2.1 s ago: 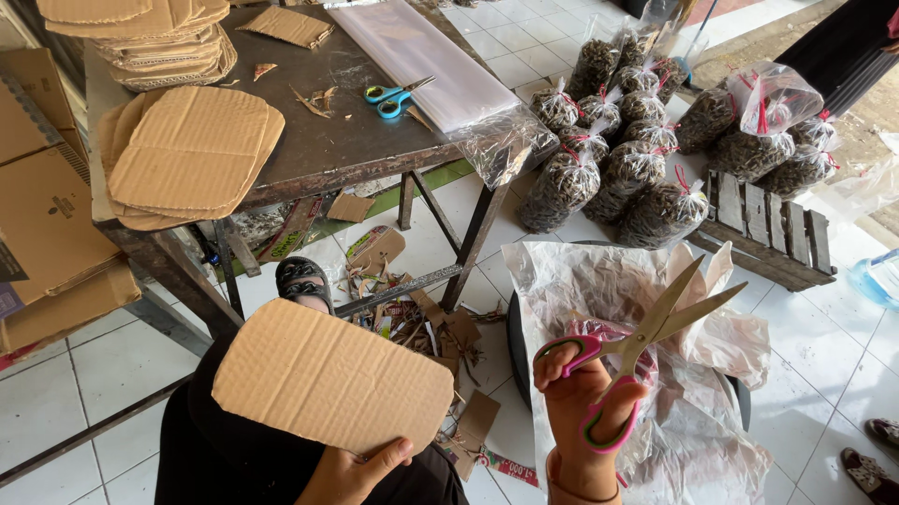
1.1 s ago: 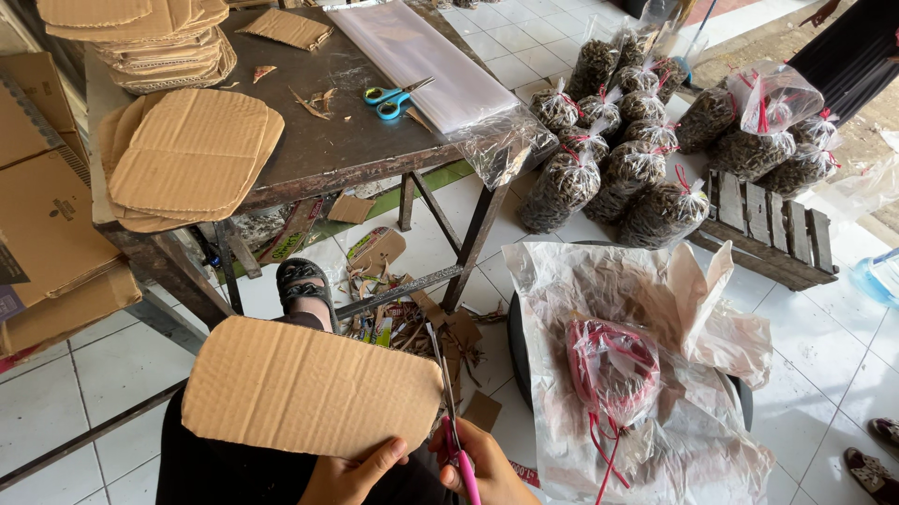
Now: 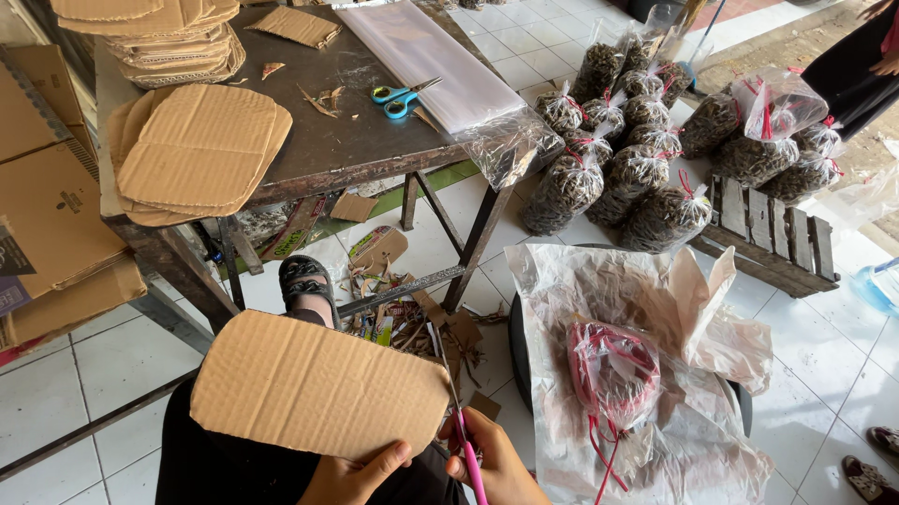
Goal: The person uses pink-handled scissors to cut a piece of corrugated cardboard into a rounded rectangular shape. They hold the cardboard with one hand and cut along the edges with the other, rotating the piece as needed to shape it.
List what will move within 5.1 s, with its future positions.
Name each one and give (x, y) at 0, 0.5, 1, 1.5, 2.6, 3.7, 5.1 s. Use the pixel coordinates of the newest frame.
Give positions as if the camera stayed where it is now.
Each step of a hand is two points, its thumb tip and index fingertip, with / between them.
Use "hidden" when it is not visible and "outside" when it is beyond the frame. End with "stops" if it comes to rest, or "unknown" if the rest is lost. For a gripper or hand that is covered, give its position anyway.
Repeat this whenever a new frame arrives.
rounded corrugated cardboard piece: (320, 387) (297, 386) (281, 390) (268, 389) (329, 383) (298, 358) (313, 360)
pink-handled scissors: (459, 418) (457, 410) (417, 422) (417, 423) (462, 385) (388, 380) (420, 384)
left hand: (398, 447)/(396, 435) (385, 436)/(388, 419) (365, 437)/(377, 426) (347, 447)/(355, 428) (340, 481)/(340, 420) (323, 397)/(337, 395) (316, 406)/(320, 400)
right hand: (448, 467)/(445, 439) (447, 456)/(434, 426) (403, 468)/(398, 430) (401, 475)/(418, 446) (415, 428)/(418, 407) (392, 424)/(358, 422) (426, 426)/(397, 413)

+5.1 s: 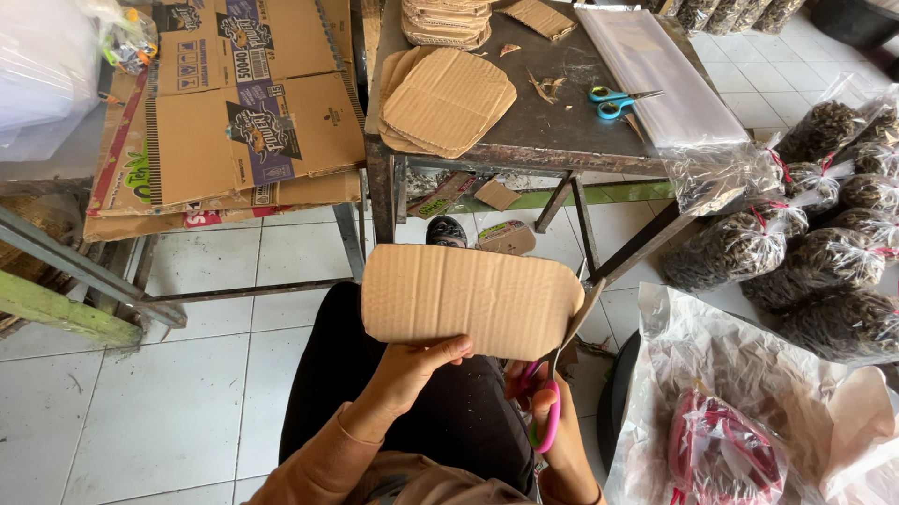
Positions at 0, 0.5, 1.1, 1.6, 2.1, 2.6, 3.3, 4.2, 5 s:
rounded corrugated cardboard piece: (472, 302) (467, 295) (457, 284) (487, 257) (496, 319) (482, 337) (450, 349) (428, 344) (467, 310)
pink-handled scissors: (553, 365) (556, 363) (550, 367) (557, 360) (561, 352) (541, 367) (532, 379) (528, 388) (552, 370)
left hand: (462, 340)/(464, 337) (452, 338)/(453, 330) (436, 322)/(439, 299) (461, 282)/(464, 265) (463, 294)/(462, 290) (452, 317)/(443, 305) (442, 328)/(432, 304) (445, 322)/(438, 304) (452, 280)/(434, 241)
right hand: (553, 403)/(517, 381) (549, 410)/(522, 382) (536, 405)/(522, 400) (539, 389)/(533, 400) (546, 391)/(532, 362) (520, 394)/(519, 396) (523, 420)/(506, 386) (506, 413)/(517, 410) (532, 408)/(522, 395)

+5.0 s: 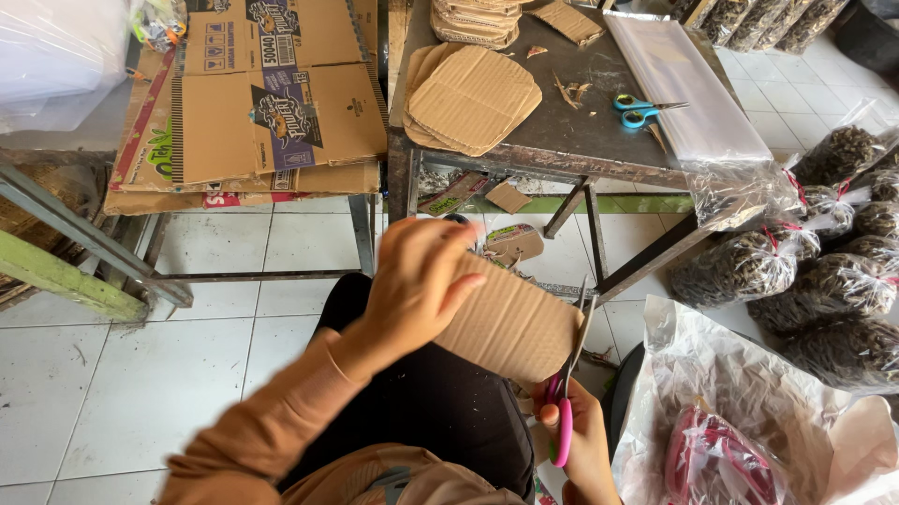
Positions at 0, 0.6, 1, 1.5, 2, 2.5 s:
rounded corrugated cardboard piece: (492, 309) (487, 295) (489, 279) (512, 275) (502, 259) (483, 280)
left hand: (478, 277)/(464, 237) (519, 366)/(525, 370) (509, 362)/(509, 350) (509, 359)/(510, 340) (493, 322)/(490, 308) (496, 338)/(489, 329)
right hand: (547, 411)/(535, 397) (546, 412)/(526, 395) (554, 422)/(547, 395) (558, 403)/(541, 405) (555, 414)/(524, 380) (526, 401)/(526, 380)

